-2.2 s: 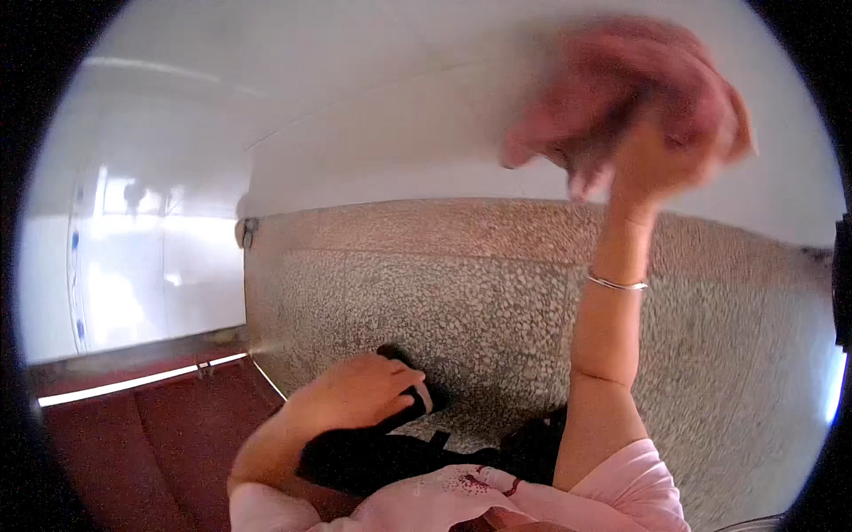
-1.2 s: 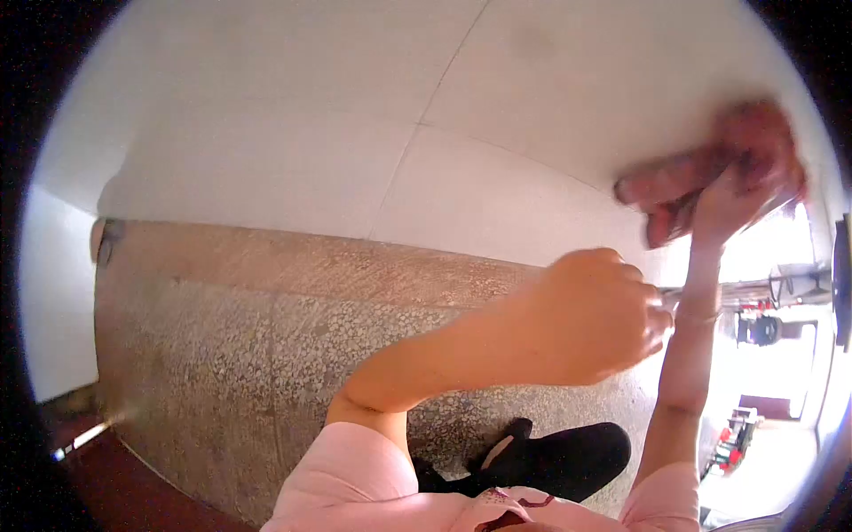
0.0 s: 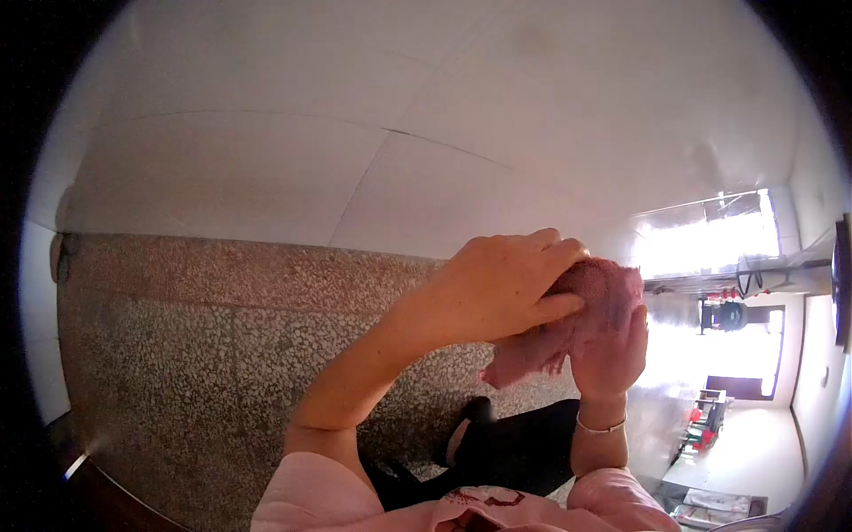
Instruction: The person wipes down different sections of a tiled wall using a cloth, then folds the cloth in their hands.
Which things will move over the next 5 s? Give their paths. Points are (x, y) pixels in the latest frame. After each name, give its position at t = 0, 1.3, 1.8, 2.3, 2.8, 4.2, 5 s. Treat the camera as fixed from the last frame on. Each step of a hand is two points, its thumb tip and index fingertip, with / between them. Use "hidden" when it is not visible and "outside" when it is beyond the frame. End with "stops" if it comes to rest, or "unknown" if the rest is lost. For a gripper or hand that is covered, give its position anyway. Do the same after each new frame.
pink cleaning cloth: (579, 313) (543, 187) (554, 201) (542, 160) (556, 175) (531, 139) (369, 109)
left hand: (570, 301)/(571, 258) (628, 186)/(630, 165) (583, 189)/(614, 166) (560, 167)/(581, 122) (558, 178)/(589, 137) (534, 145)/(547, 107) (368, 119)/(333, 98)
right hand: (636, 301)/(600, 264) (536, 352)/(524, 346) (528, 372)/(518, 364) (522, 383)/(511, 374) (511, 388)/(499, 378) (509, 375)/(497, 360) (510, 380)/(496, 366)

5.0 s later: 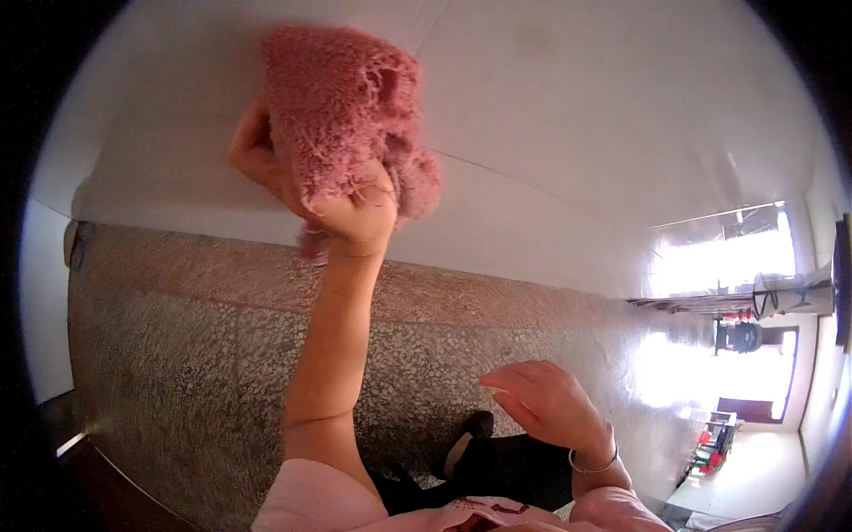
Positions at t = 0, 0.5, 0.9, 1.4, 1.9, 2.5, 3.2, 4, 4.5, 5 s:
pink cleaning cloth: (349, 117) (415, 155) (402, 157) (401, 155) (408, 161) (417, 159) (424, 156) (412, 168) (414, 173) (466, 165)
left hand: (349, 127)/(312, 107) (426, 136)/(406, 100) (422, 141)/(359, 94) (441, 117)/(360, 64) (438, 120)/(372, 70) (466, 123)/(411, 56) (475, 119)/(423, 31) (434, 127)/(353, 64) (451, 137)/(388, 82) (480, 151)/(456, 112)
right hand: (500, 399)/(488, 383) (486, 401)/(477, 377) (480, 395)/(472, 370) (482, 390)/(472, 366) (477, 389)/(468, 366) (477, 393)/(469, 370) (480, 399)/(470, 375) stops

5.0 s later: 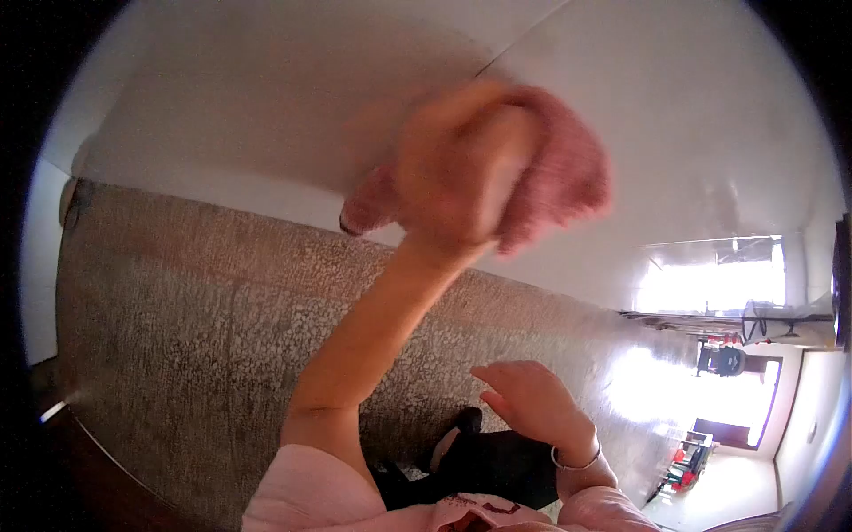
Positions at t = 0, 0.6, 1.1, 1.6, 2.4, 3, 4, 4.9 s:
pink cleaning cloth: (526, 162) (475, 174) (378, 126) (378, 129) (425, 189) (417, 189) (470, 248) (458, 324)
left hand: (539, 152)/(525, 111) (479, 193)/(491, 165) (365, 88)/(339, 82) (353, 101)/(337, 102) (394, 119)/(339, 88) (388, 111)/(329, 88) (522, 267)/(541, 264) (533, 314)/(540, 303)
right hand: (487, 398)/(478, 373) (498, 399)/(492, 373) (503, 399)/(496, 374) (496, 396)/(489, 374) (610, 468)/(621, 435) (598, 476)/(608, 464) (496, 419)/(486, 391) (459, 333)/(439, 318)

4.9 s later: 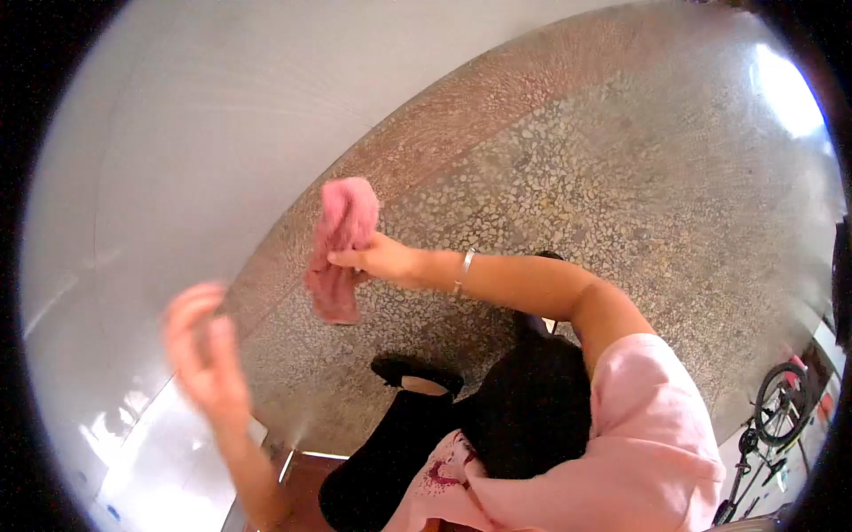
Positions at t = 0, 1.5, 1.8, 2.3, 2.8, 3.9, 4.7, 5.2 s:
pink cleaning cloth: (342, 246) (405, 123) (403, 125) (402, 125) (402, 126) (402, 125) (504, 53) (391, 127)
right hand: (330, 270)/(320, 260) (416, 87)/(414, 101) (408, 93)/(416, 114) (407, 93)/(418, 119) (405, 94)/(419, 119) (407, 94)/(419, 119) (525, 37)/(523, 30) (385, 125)/(385, 118)

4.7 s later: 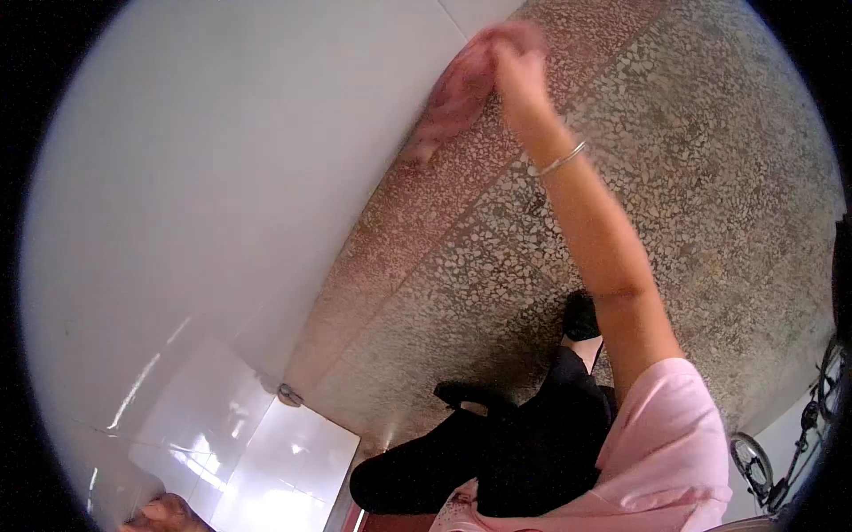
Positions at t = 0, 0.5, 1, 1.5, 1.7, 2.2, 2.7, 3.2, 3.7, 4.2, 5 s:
pink cleaning cloth: (469, 82) (380, 205) (347, 194) outside (289, 238) (452, 499) (409, 452) (423, 445) (395, 445) (393, 453) (393, 465)
left hand: (131, 499)/(118, 513) (139, 501)/(124, 508) (145, 493)/(132, 505) (189, 509)/(166, 524) (165, 525)/(134, 514) outside outside outside outside outside outside
right hand: (487, 49)/(482, 37) (371, 209)/(371, 193) (317, 225)/(327, 175) (357, 16)/outside (273, 275)/(225, 251) (485, 525)/(445, 504) (443, 484)/(424, 467) (436, 464)/(436, 447) (409, 460)/(404, 446) (406, 472)/(398, 454) (411, 488)/(401, 467)

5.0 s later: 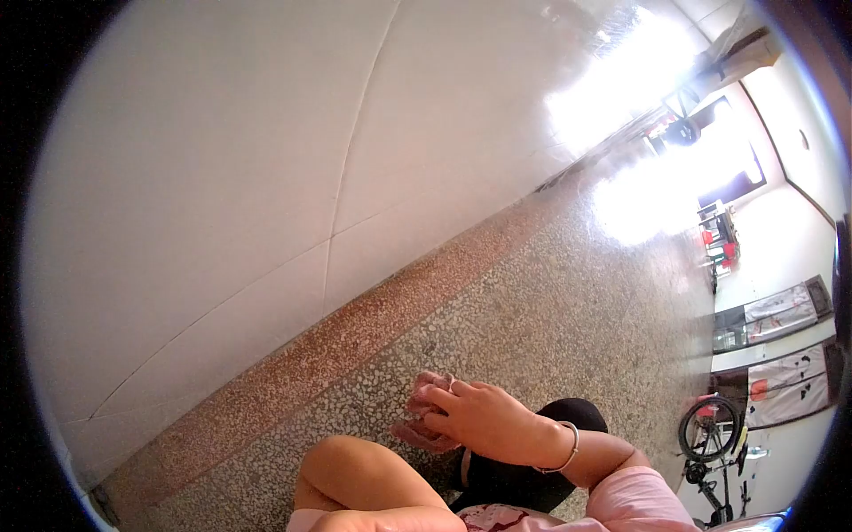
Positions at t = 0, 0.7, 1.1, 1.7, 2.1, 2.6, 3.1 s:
pink cleaning cloth: (423, 415) (433, 417) (425, 419) (424, 420) (421, 419) (419, 418) (435, 382)
left hand: outside outside outside outside outside outside outside/(640, 529)
right hand: (441, 437)/(427, 420) (443, 436)/(432, 421) (440, 441)/(429, 424) (444, 440)/(427, 423) (447, 437)/(430, 422) (446, 436)/(431, 422) (425, 429)/(430, 418)

